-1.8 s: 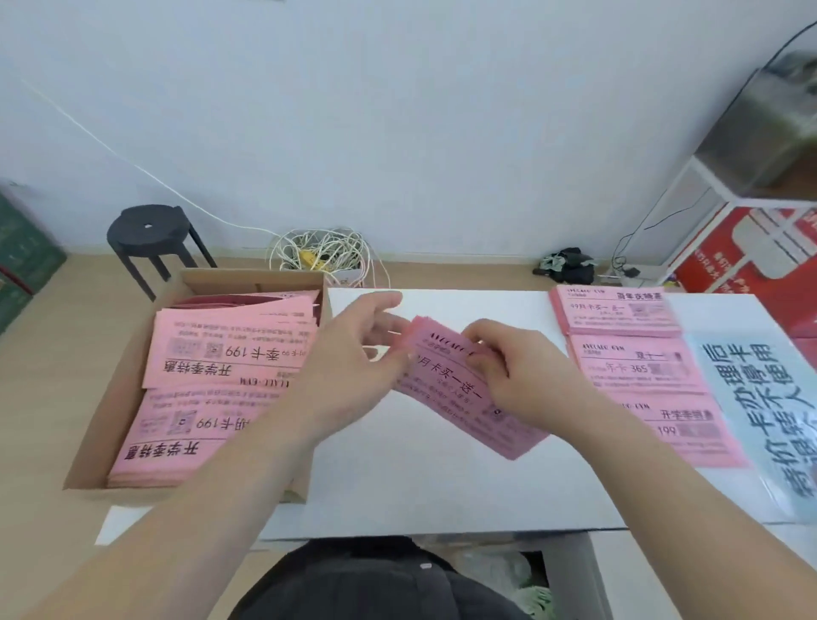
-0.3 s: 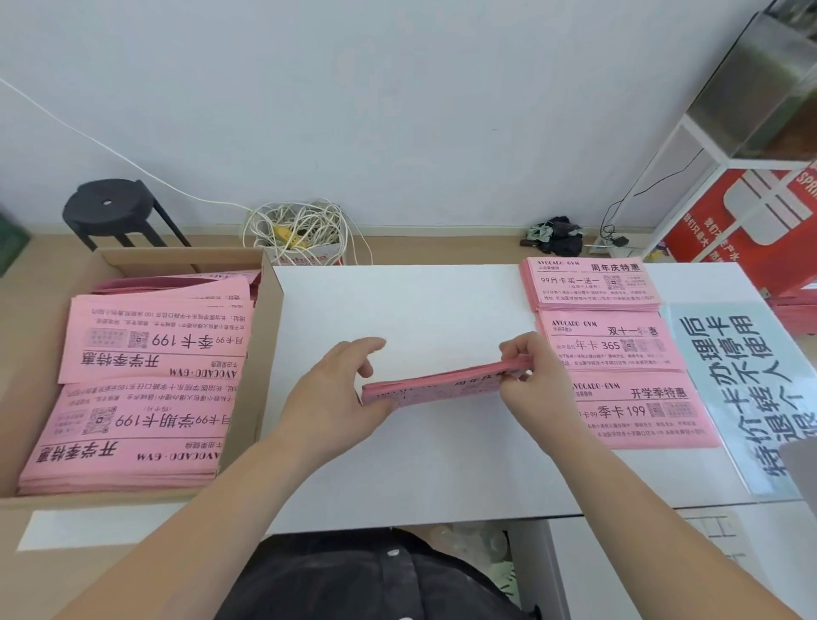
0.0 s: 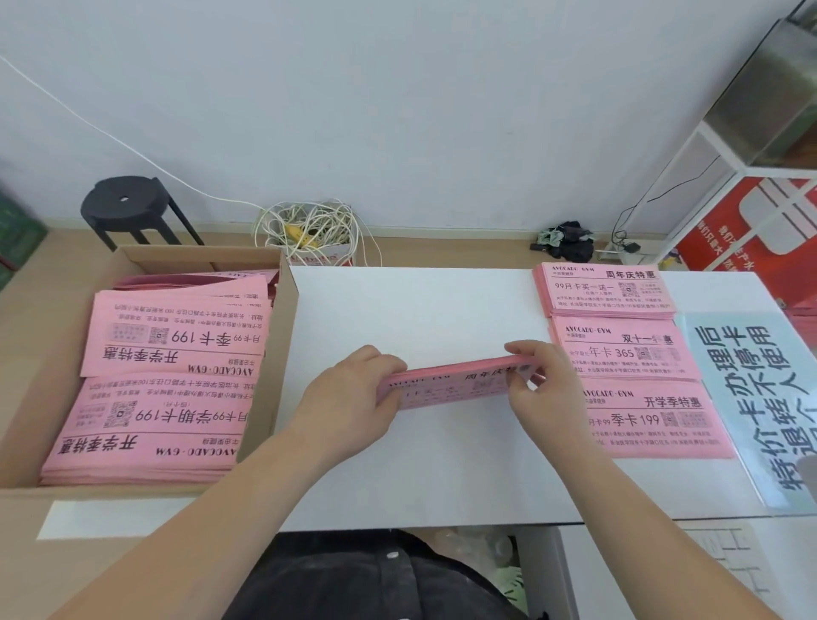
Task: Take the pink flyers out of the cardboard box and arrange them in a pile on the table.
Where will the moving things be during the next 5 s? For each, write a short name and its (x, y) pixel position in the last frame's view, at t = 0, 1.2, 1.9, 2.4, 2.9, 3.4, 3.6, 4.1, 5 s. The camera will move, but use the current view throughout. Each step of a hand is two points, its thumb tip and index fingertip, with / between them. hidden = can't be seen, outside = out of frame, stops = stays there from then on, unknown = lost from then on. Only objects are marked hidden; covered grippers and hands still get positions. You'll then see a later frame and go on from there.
stack of pink anniversary flyers: (460, 381) (557, 298) (597, 297) (592, 299) (595, 296) (606, 287) stops
stack of pink semester-card flyers: (151, 422) (151, 422) (151, 422) (151, 422) (151, 422) (151, 422) (151, 422) (151, 422) (120, 431)
left hand: (395, 387)/(406, 368) (500, 259)/(504, 248) (580, 300)/(559, 262) (570, 303)/(566, 282) (570, 295)/(560, 267) (362, 298)/(371, 277) (206, 333)/(217, 303) (135, 401)/(169, 349) (82, 404)/(123, 376)
right hand: (517, 377)/(506, 347) (629, 261)/(635, 227) (619, 291)/(658, 258) (622, 311)/(642, 271) (635, 309)/(644, 268) (368, 286)/(368, 270) (262, 319)/(256, 302) (198, 400)/(191, 369) (164, 365)/(157, 355)

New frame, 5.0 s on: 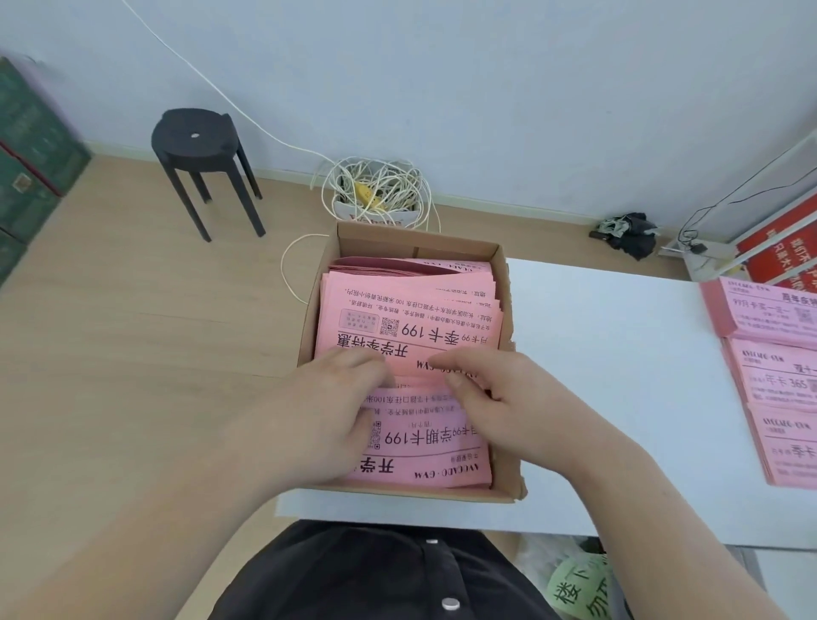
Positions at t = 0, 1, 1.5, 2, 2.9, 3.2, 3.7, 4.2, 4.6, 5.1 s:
stack of pink semester-card flyers: (402, 435) (407, 448) (405, 452) (415, 436) (673, 428) (636, 429) (612, 406) (608, 399) (606, 397) (703, 436)
left hand: (369, 405)/(398, 377) (386, 447)/(403, 366) (363, 454)/(392, 433) (394, 392)/(417, 376) (671, 393)/(679, 305) (630, 403)/(655, 396) (601, 422)/(616, 388) (601, 422)/(618, 408) (596, 413)/(623, 402) (720, 415)/(742, 397)
right hand: (454, 373)/(429, 358) (472, 442)/(447, 435) (446, 441)/(435, 419) (448, 425)/(436, 395) (727, 403)/(699, 393) (765, 450)/(716, 417) (712, 428)/(700, 398) (730, 415)/(716, 383) (736, 411)/(714, 378) outside

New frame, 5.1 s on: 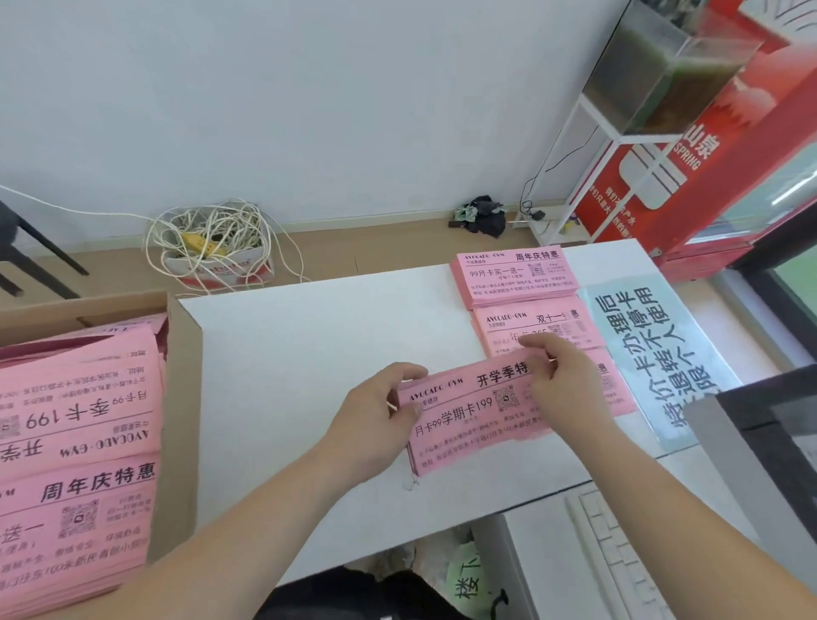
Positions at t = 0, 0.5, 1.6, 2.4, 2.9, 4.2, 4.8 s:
stack of pink semester-card flyers: (475, 409) (542, 403) (545, 403) (580, 387) stops
stack of pink season-card flyers: (64, 415) (64, 415) (64, 415) (64, 415) (64, 415) (32, 449) (34, 424)
left hand: (414, 401)/(427, 377) (529, 377)/(508, 355) (534, 432)/(517, 360) (115, 399)/(98, 350) outside/(3, 450) outside outside
right hand: (541, 359)/(521, 340) (615, 358)/(610, 334) (576, 426)/(596, 347) (234, 386)/(227, 370) (89, 461)/(79, 441) (87, 437)/(10, 419) (60, 429)/(43, 351)

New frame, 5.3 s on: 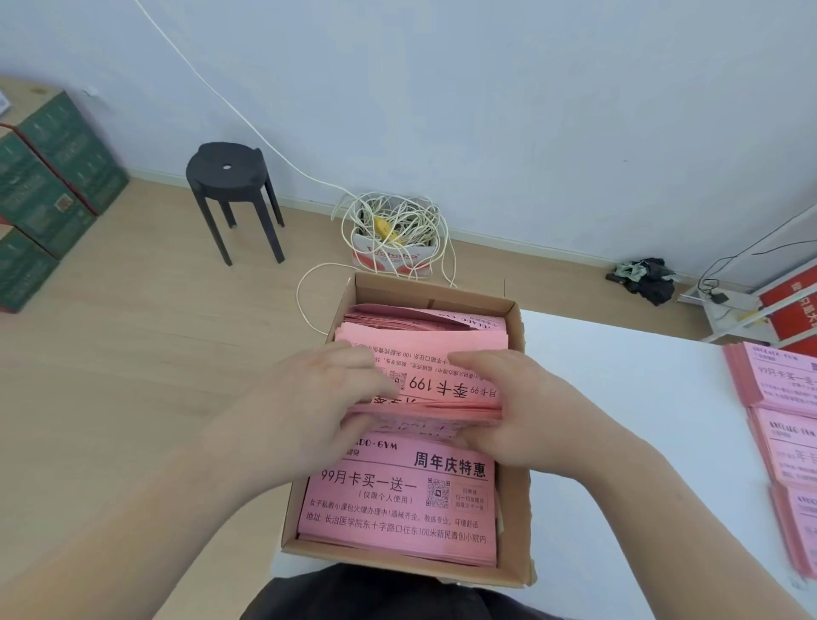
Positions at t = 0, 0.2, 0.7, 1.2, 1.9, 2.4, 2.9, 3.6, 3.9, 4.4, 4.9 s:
stack of pink season-card flyers: (424, 412) (427, 397) (433, 419) (433, 386) (460, 383) (684, 404) (751, 521) (702, 482) (692, 484) (709, 503) (653, 507)
left hand: (370, 419)/(395, 401) (390, 389)/(404, 361) (381, 424)/(381, 419) (399, 389)/(411, 347) (427, 374)/(440, 365) (658, 394)/(659, 369) (673, 491)/(675, 437) (605, 473)/(605, 464) (609, 493)/(604, 470) (646, 492)/(662, 451) (603, 474)/(584, 432)
right hand: (455, 433)/(447, 345) (457, 410)/(454, 329) (486, 418)/(478, 413) (473, 391)/(469, 345) (495, 383)/(493, 350) (747, 396)/(709, 376) (758, 485)/(732, 470) (781, 499)/(776, 481) (775, 506)/(778, 493) (758, 507)/(748, 463) (695, 503)/(694, 461)

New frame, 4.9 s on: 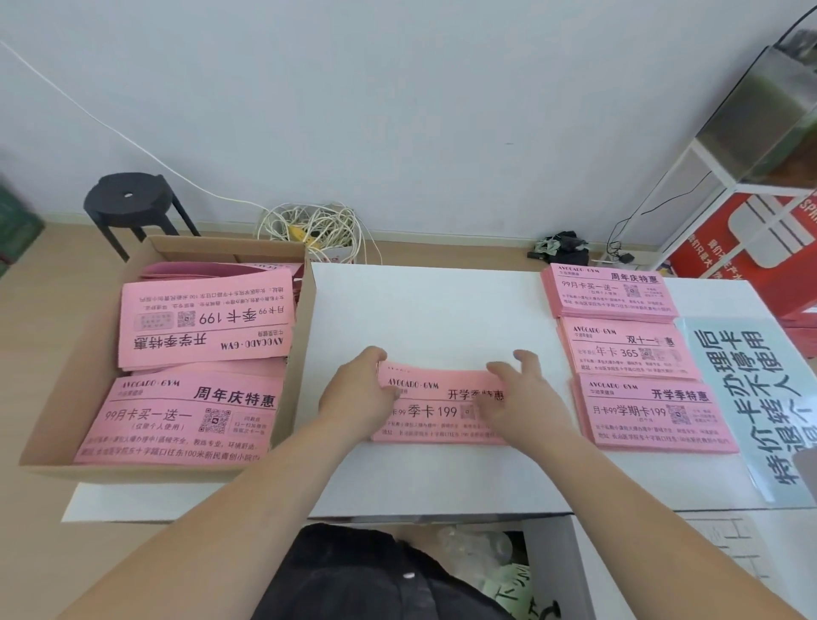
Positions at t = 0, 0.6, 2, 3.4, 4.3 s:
stack of pink season-card flyers: (442, 405) (442, 397) (453, 398) (457, 369) (455, 381)
left hand: (397, 384)/(385, 353) (415, 414)/(407, 368) (394, 386)/(376, 368) (387, 357)/(396, 340) (416, 352)/(431, 315)
right hand: (479, 396)/(487, 363) (448, 435)/(458, 369) (447, 433)/(454, 354) (509, 366)/(504, 347) (530, 352)/(515, 308)

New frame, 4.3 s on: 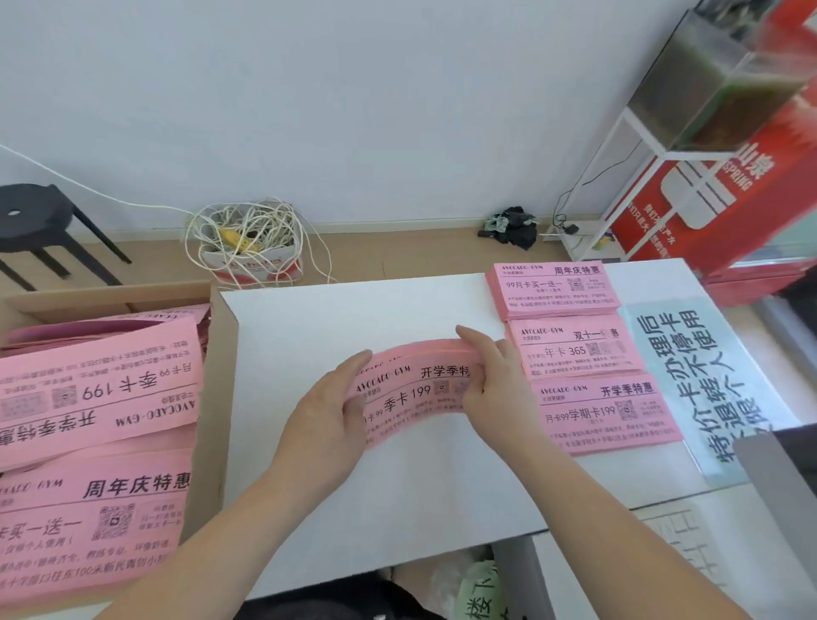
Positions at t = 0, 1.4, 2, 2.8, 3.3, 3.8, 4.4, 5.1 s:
stack of pink season-card flyers: (415, 386) (573, 429) (571, 427) (578, 423) (608, 414) stops
stack of pink season-card flyers: (92, 394) (92, 394) (92, 394) (92, 394) (92, 394) (76, 390) (70, 392) (59, 394)
left hand: (355, 395)/(368, 351) (573, 451)/(553, 390) (564, 456)/(551, 373) (548, 446)/(551, 403) (307, 388)/(322, 370) (34, 451)/(67, 407) (4, 408)/(29, 363) outside/(14, 385)
right hand: (479, 375)/(459, 329) (613, 459)/(635, 367) (606, 461)/(597, 361) (576, 456)/(566, 375) (327, 357)/(327, 327) (154, 385)/(140, 367) (156, 370)/(121, 335) (125, 375)/(102, 366)

